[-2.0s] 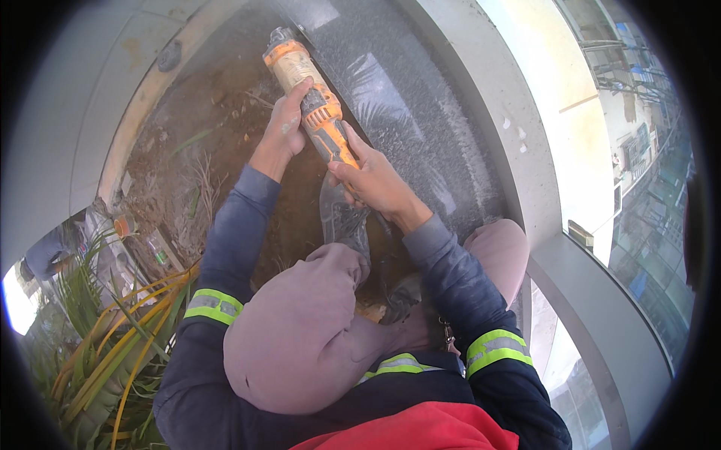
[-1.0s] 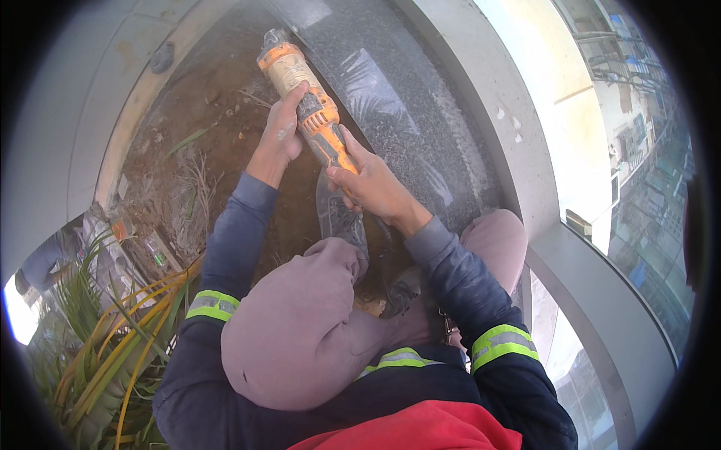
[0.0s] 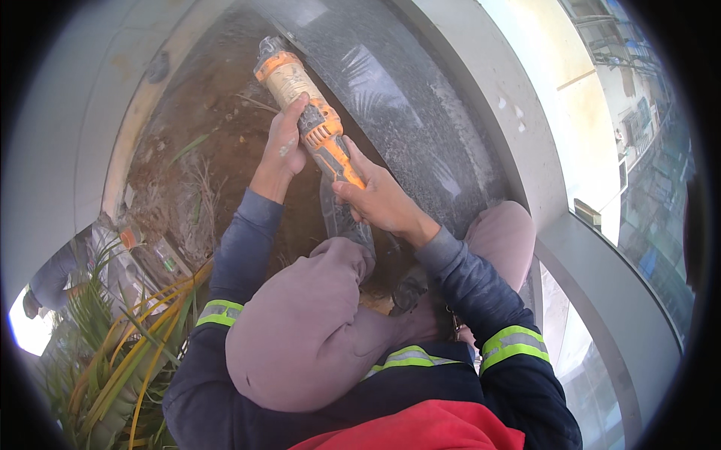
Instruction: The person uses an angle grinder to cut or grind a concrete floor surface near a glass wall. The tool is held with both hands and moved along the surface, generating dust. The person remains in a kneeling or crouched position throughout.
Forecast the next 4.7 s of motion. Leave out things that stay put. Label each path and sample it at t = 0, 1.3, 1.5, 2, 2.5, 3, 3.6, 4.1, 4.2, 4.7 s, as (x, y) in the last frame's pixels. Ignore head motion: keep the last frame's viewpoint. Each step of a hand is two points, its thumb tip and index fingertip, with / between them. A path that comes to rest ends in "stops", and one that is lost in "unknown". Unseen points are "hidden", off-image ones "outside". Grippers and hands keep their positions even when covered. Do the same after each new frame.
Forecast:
orange angle grinder: (309, 110) (309, 106) (307, 102) (313, 113) (313, 110) (313, 110) (320, 122) (315, 110) (319, 117) (316, 112)
left hand: (302, 96)/(317, 99) (299, 92)/(315, 95) (299, 87)/(313, 91) (306, 103)/(320, 105) (306, 97)/(321, 101) (305, 96)/(320, 100) (313, 111)/(328, 114) (307, 99)/(321, 102) (312, 107)/(327, 110) (308, 101)/(324, 105)
right hand: (337, 187)/(349, 140) (335, 179)/(348, 135) (332, 172)/(346, 130) (342, 192)/(354, 146) (341, 187)/(354, 142) (340, 183)/(353, 139) (351, 203)/(362, 157) (342, 184)/(354, 143) (347, 196)/(359, 153) (344, 187)/(354, 144)

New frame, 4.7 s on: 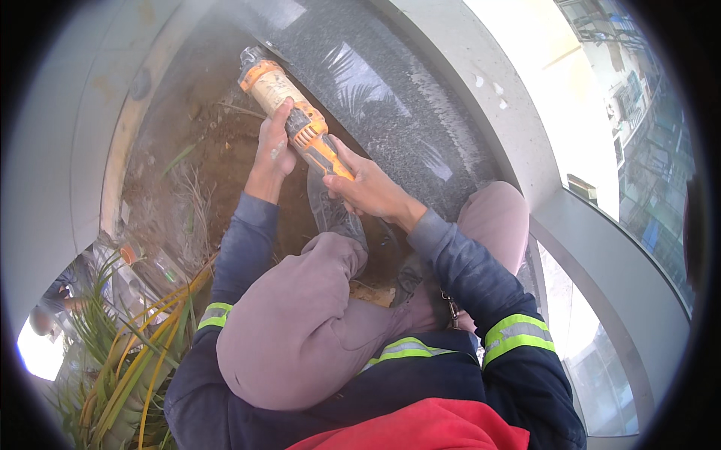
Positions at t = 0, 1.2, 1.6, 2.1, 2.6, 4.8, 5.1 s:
orange angle grinder: (294, 110) (306, 125) (300, 116) (311, 130) (301, 116) (308, 127) (320, 143)
left hand: (286, 101)/(303, 103) (297, 116)/(312, 117) (291, 106)/(307, 108) (301, 121)/(316, 121) (292, 107)/(308, 109) (300, 117)/(315, 118) (317, 137)/(328, 136)
right hand: (327, 182)/(334, 138) (339, 202)/(345, 155) (332, 189)/(340, 144) (343, 207)/(352, 160) (333, 189)/(343, 147) (340, 199)/(351, 157) (356, 224)/(365, 178)

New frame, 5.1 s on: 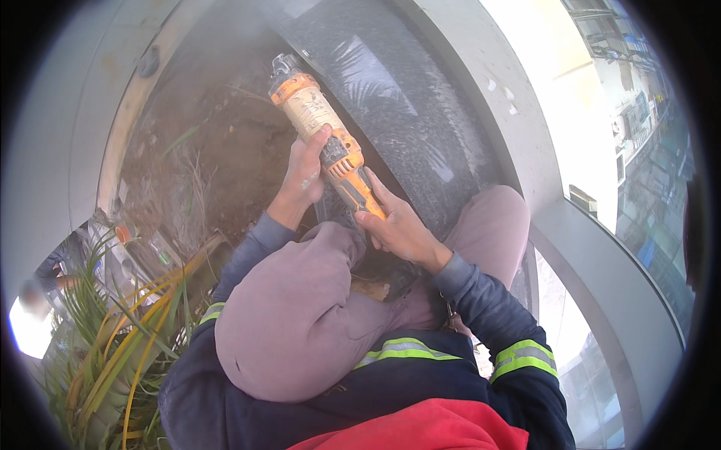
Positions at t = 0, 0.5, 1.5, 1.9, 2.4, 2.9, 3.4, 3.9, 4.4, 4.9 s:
orange angle grinder: (327, 133) (314, 113) (326, 127) (319, 118) (329, 135) (327, 131) (327, 128) (335, 143) (333, 138) (329, 130)
left hand: (325, 126)/(335, 126) (312, 104)/(327, 107) (340, 127)/(341, 121) (329, 113)/(334, 110) (334, 130)/(338, 126) (326, 123)/(337, 123) (321, 116)/(336, 119) (329, 135)/(344, 135) (328, 128)/(343, 131) (324, 118)/(341, 123)
right hand: (358, 216)/(369, 171) (345, 188)/(360, 146) (363, 211)/(371, 167) (352, 194)/(360, 152) (363, 213)/(375, 170) (359, 210)/(370, 167) (356, 203)/(367, 162) (365, 223)/(377, 178) (365, 218)/(375, 174) (359, 205)/(370, 164)

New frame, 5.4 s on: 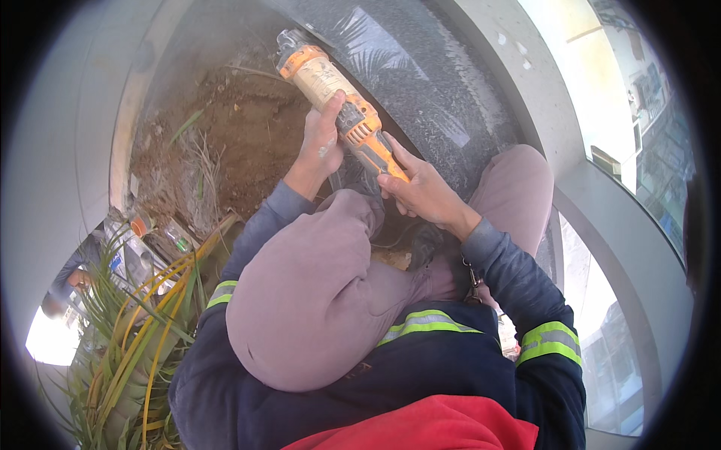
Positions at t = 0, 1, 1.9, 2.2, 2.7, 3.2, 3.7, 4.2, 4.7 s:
orange angle grinder: (340, 102) (346, 104) (346, 111) (346, 110) (349, 118) (349, 118) (347, 115) (355, 126) (354, 126)
left hand: (336, 93)/(354, 95) (333, 88)/(353, 91) (311, 68)/(328, 67) (311, 66)/(329, 66) (314, 75)/(331, 73) (317, 75)/(333, 76) (314, 73)/(328, 72) (325, 87)/(340, 84) (324, 87)/(338, 86)
right hand: (380, 179)/(387, 136) (379, 176)/(387, 132) (382, 186)/(389, 138) (384, 187)/(391, 138) (387, 198)/(392, 148) (388, 199)/(392, 149) (386, 194)/(391, 145) (395, 208)/(399, 159) (394, 208)/(400, 160)

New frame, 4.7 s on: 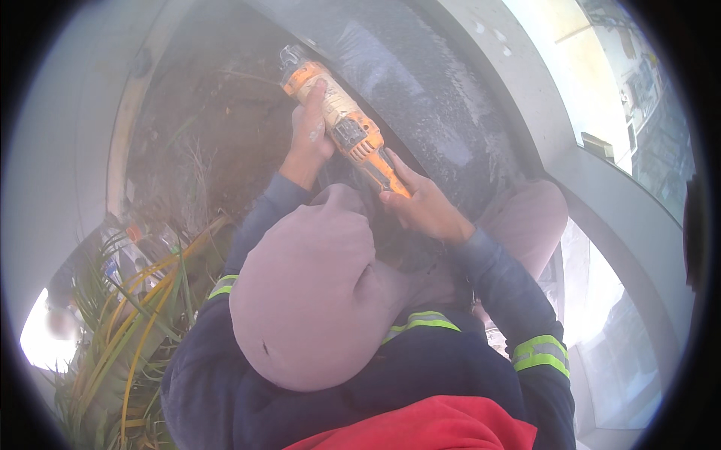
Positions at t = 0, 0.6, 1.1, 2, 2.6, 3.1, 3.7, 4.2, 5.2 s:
orange angle grinder: (344, 119) (340, 112) (344, 120) (343, 120) (345, 122) (351, 135) (353, 139) (348, 129) (357, 145)
left hand: (315, 84)/(329, 84) (317, 76)/(329, 78) (317, 85)/(331, 85) (319, 84)/(331, 86) (318, 86)/(332, 89) (326, 99)/(340, 99) (326, 100)/(341, 101) (324, 92)/(336, 95) (332, 108)/(346, 110)
right hand: (384, 196)/(391, 152) (379, 184)/(385, 142) (383, 195)/(387, 150) (383, 193)/(387, 148) (383, 195)/(389, 152) (390, 216)/(395, 169) (392, 218)/(398, 172) (387, 207)/(394, 162) (394, 226)/(400, 180)

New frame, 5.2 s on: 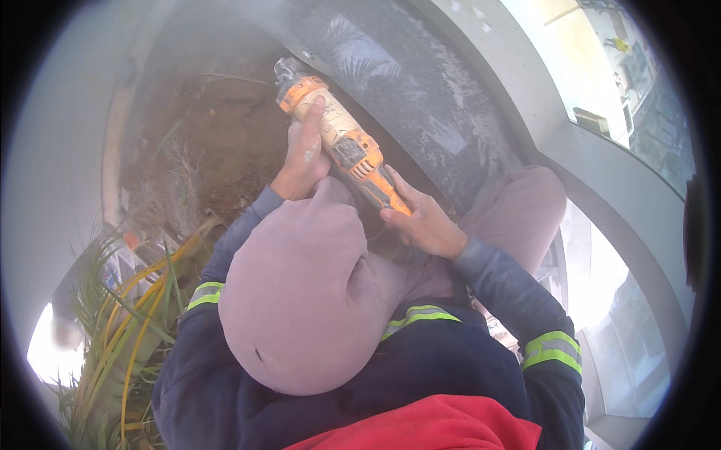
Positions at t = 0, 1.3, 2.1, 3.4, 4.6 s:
right hand: (385, 214)/(389, 167) (390, 214)/(394, 168) (391, 220)/(396, 173) (391, 222)/(397, 175) (417, 180)/(422, 131)

